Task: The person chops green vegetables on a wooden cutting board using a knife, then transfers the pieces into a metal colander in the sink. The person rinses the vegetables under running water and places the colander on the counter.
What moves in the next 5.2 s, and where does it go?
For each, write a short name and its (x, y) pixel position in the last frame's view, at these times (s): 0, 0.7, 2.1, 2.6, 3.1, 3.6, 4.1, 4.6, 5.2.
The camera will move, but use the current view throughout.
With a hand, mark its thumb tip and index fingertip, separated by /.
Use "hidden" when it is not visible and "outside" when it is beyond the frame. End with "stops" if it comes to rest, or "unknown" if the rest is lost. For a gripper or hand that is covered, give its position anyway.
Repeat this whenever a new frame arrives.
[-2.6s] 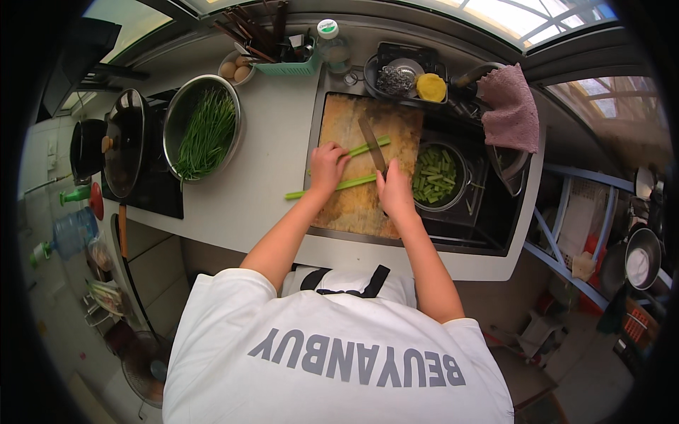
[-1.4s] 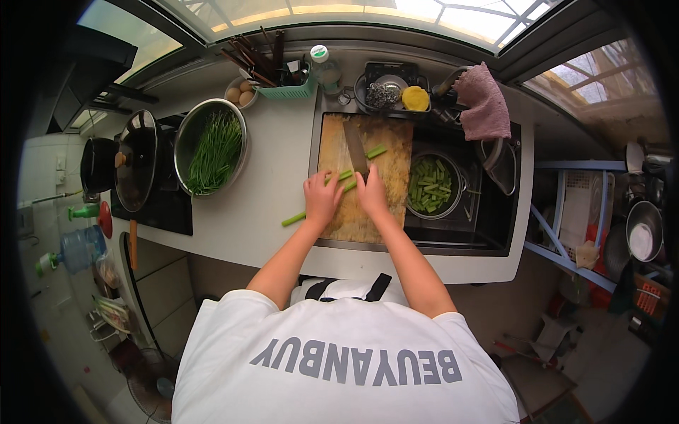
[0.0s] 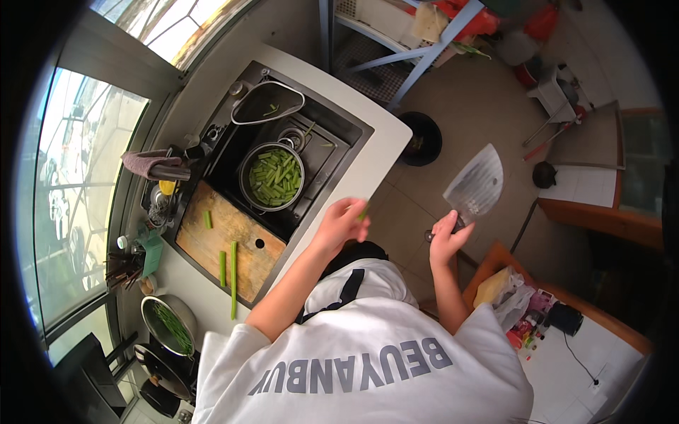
cleaver with dark wooden handle: (468, 194) (399, 170) (268, 250) (266, 247) (267, 256) (269, 244) (266, 258) (270, 262) (263, 264)
long green celery stalk: (233, 280) (234, 282) (244, 270) (244, 270) (244, 266) (240, 280) (242, 269) (241, 278) (242, 276)
left hand: (363, 200)/(366, 208) (252, 267)/(234, 257) (245, 279)/(242, 276) (246, 276)/(241, 272) (246, 278)/(242, 276) (240, 286)/(235, 285) (245, 280)/(240, 279) (246, 287)/(238, 286) (245, 286)/(241, 285)
right hand: (451, 212)/(463, 205) (391, 202)/(398, 194) (270, 274)/(273, 266) (265, 271)/(269, 265) (270, 282)/(273, 274) (267, 272)/(272, 265) (267, 283)/(271, 275) (270, 289)/(274, 280) (263, 288)/(265, 280)

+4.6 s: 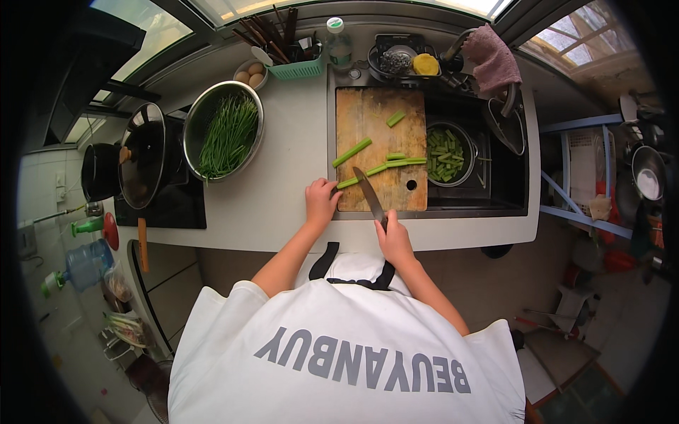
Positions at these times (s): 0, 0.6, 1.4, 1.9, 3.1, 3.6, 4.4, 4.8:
cleaver with dark wooden handle: (371, 197) (357, 190) (531, 348) (480, 242) (285, 196) stops
shorter green celery stalk: (351, 153) (351, 153) (351, 153) (351, 153) (351, 153) (354, 149) (383, 210) (211, 213)
long green celery stalk: (349, 182) (354, 182) (375, 167) stops
left hand: (340, 193)/(336, 184) (340, 190)/(337, 186) (525, 269)/(526, 258) (421, 210)/(416, 212) (264, 205)/(267, 207) (343, 173)/(337, 152) (372, 210)/(370, 215) (229, 229)/(233, 216)
right hand: (376, 221)/(386, 219) (364, 212)/(372, 209) (524, 343)/(531, 346) (496, 266)/(503, 255) (418, 169)/(419, 160) (410, 169)/(415, 154) (387, 214)/(387, 213) (321, 214)/(314, 197)

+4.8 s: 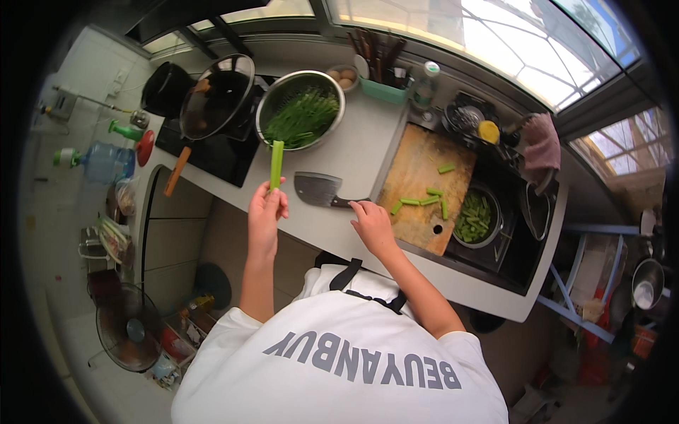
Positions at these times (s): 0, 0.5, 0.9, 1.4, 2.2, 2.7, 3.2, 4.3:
cleaver with dark wooden handle: (328, 193) (359, 217) (462, 243) (429, 202) (424, 181) (411, 183) (421, 216) (416, 248)
shorter green celery stalk: (277, 166) (315, 169) (410, 182) (406, 182) (413, 176) (407, 178) (386, 188) hidden
left hand: (280, 189)/(288, 181) (304, 185)/(311, 177) (400, 182)/(402, 179) (389, 190)/(391, 181) (400, 182)/(399, 177) (396, 183)/(394, 179) (381, 193)/(381, 183) (465, 213)/(462, 195)
right hand: (355, 220)/(355, 203) (367, 237)/(369, 224) (455, 261)/(465, 257) (425, 225)/(434, 219) (419, 202)/(427, 201) (409, 203)/(419, 201) (417, 246)/(428, 235) (470, 271)/(478, 260)

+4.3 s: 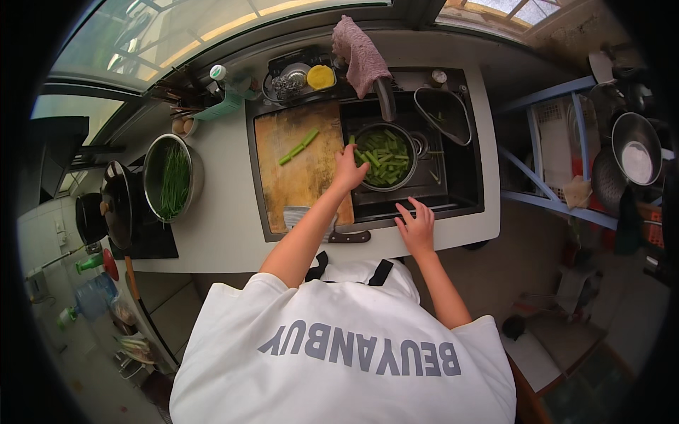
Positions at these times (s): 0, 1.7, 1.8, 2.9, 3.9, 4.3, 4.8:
pile of chopped celery pieces: (384, 157) (384, 157) (384, 157) (373, 159) (368, 162) (379, 162) (376, 166)
left hand: (362, 163)/(350, 145) (295, 157)/(275, 144) (296, 155)/(276, 142) (296, 157)/(278, 143) (287, 157)/(274, 143) (291, 158)/(276, 143) (296, 156)/(280, 143)
right hand: (397, 219)/(400, 204) (398, 139)/(393, 133) (394, 133)/(391, 129) (380, 149)/(390, 134) (376, 162)/(390, 155) (373, 166)/(388, 149) (364, 178)/(385, 151)

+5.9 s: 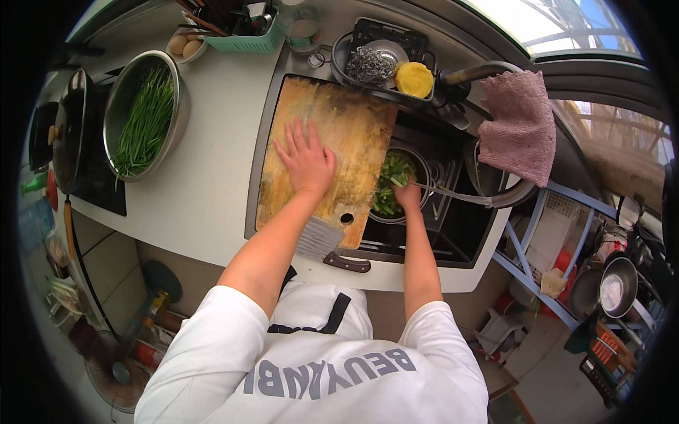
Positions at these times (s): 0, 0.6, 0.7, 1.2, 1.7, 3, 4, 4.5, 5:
pile of chopped celery pieces: (393, 183) (387, 183) (386, 182) (385, 180) (387, 183) (403, 186) (398, 186) (406, 187) (406, 187)
right hand: (390, 185)/(408, 173) (372, 172)/(395, 152) (379, 170)/(398, 152) (370, 186)/(405, 171) (392, 181)/(414, 178) (380, 194)/(402, 174) (392, 184)/(409, 172) (358, 188)/(358, 179) (350, 192)/(353, 180)

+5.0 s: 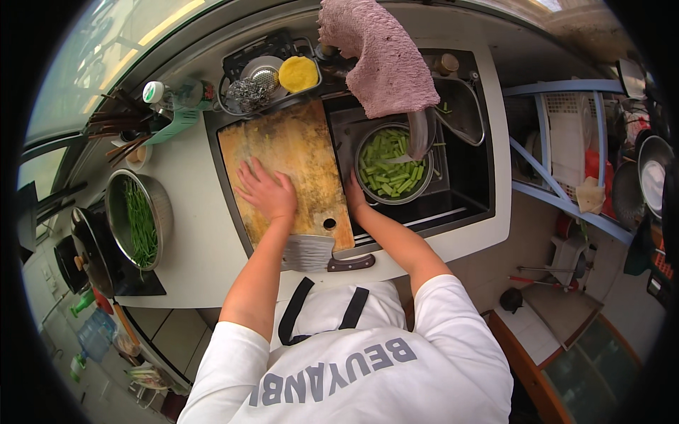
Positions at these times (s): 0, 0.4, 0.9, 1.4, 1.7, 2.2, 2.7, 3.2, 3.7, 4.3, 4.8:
pile of chopped celery pieces: (392, 163) (392, 163) (382, 163) (384, 161) (381, 161) stops
right hand: (344, 190)/(342, 179) (362, 192)/(364, 182) (372, 166)/(390, 151) (365, 180)/(381, 149) (375, 161)/(384, 150) (366, 182)/(375, 153) (377, 161)/(390, 155) (366, 164)/(379, 147) (364, 168)/(393, 147) (364, 165)/(388, 142) (362, 170)/(377, 153)

